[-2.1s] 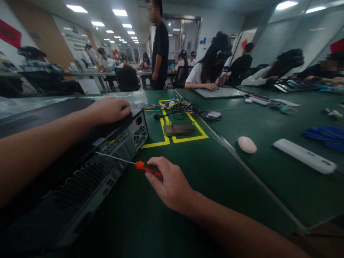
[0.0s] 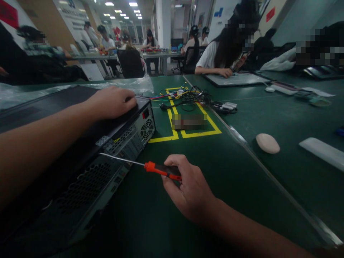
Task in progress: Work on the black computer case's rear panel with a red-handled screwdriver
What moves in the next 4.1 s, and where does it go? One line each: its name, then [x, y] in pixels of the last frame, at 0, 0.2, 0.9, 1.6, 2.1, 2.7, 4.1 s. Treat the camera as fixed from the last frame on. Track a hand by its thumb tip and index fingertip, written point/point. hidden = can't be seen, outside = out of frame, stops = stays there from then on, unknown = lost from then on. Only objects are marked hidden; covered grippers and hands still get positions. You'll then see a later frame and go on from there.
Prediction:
right hand: [166, 175]/[163, 168] [166, 175]/[162, 168] [160, 171]/[159, 165] [160, 174]/[158, 166] [160, 170]/[159, 160] [160, 174]/[159, 166] [158, 174]/[156, 164]

